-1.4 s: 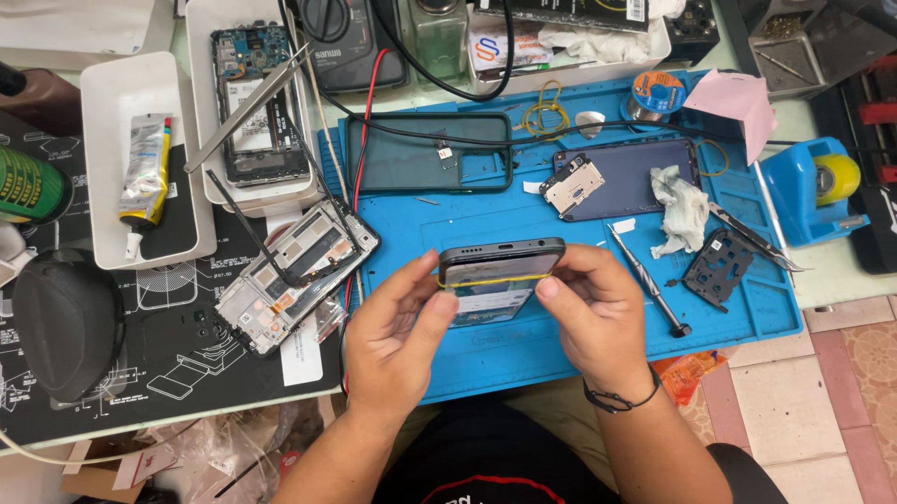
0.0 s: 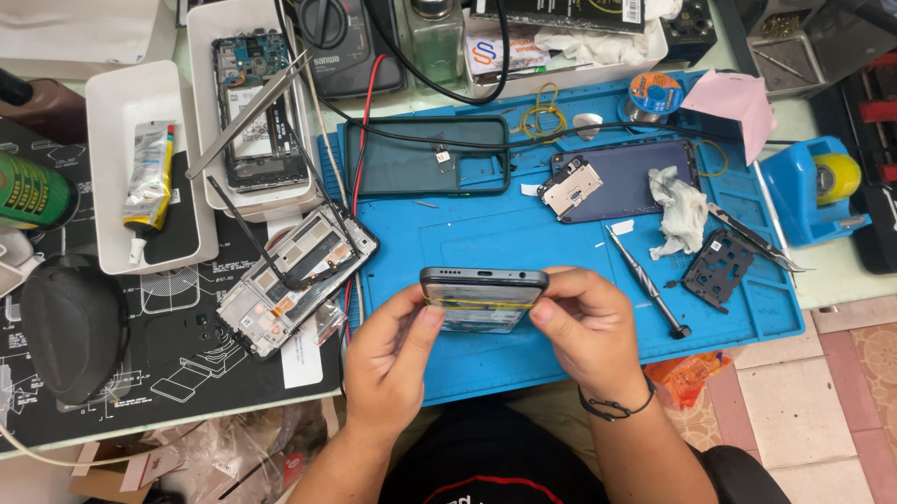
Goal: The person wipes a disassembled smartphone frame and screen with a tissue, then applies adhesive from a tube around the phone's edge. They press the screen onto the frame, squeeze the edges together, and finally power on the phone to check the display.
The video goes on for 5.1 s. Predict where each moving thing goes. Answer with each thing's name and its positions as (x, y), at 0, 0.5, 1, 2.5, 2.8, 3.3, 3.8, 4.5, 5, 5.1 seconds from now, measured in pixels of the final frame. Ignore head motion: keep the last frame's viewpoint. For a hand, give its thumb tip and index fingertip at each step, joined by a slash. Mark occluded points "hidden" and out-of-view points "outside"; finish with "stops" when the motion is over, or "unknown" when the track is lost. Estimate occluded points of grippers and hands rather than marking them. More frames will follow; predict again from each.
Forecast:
dark smartphone: (482, 298) (488, 302) (481, 299) (488, 329) (482, 320) (473, 348) (537, 362) (465, 296) (435, 276) (431, 278)
yellow rubber band: (482, 302) (488, 308) (483, 306) (508, 329) (510, 321) (498, 334) (546, 403) (455, 348) (436, 356) (433, 356)
left hand: (435, 320)/(435, 289) (442, 324)/(442, 295) (470, 327)/(464, 293) (515, 354)/(492, 324) (516, 347)/(499, 316) (470, 375)/(472, 338) (498, 439)/(519, 432) (450, 379)/(466, 281) (465, 374)/(430, 274) (463, 377)/(429, 275)
right hand: (537, 307)/(540, 291) (539, 313)/(545, 303) (532, 311)/(547, 298) (495, 347)/(508, 312) (497, 338)/(507, 310) (515, 359)/(512, 330) (580, 327)/(546, 284) (558, 213)/(555, 188) (552, 101)/(556, 92) (563, 90)/(558, 80)

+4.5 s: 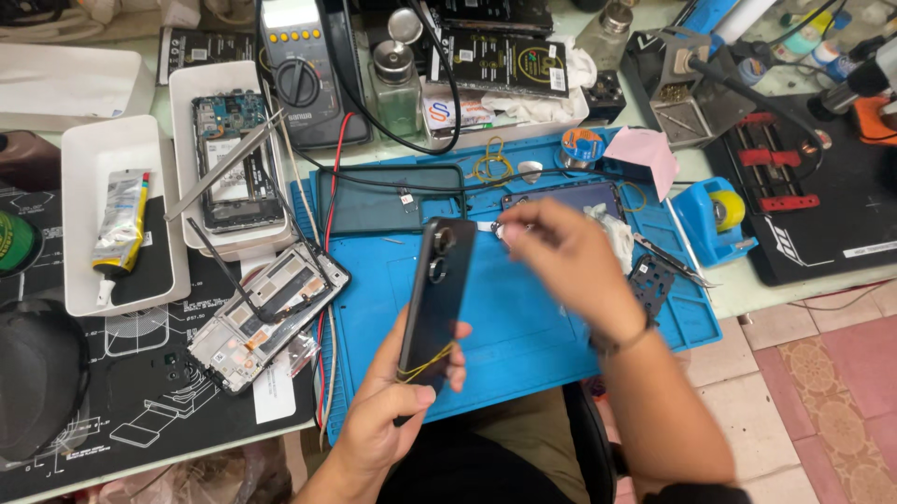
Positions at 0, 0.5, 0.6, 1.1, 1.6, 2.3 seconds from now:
dark smartphone: (435, 315) (407, 299) (403, 300) (413, 301) (426, 300) (447, 305)
yellow rubber band: (428, 363) (410, 373) (407, 373) (416, 364) (425, 372) (444, 356)
left hand: (424, 391)/(435, 302) (438, 386)/(402, 298) (435, 389)/(401, 299) (441, 387)/(408, 297) (449, 390)/(421, 293) (487, 391)/(441, 304)
right hand: (512, 240)/(508, 220) (502, 148)/(504, 142) (509, 139)/(505, 132) (535, 127)/(553, 112) (523, 300)/(524, 280) (463, 382)/(468, 325)

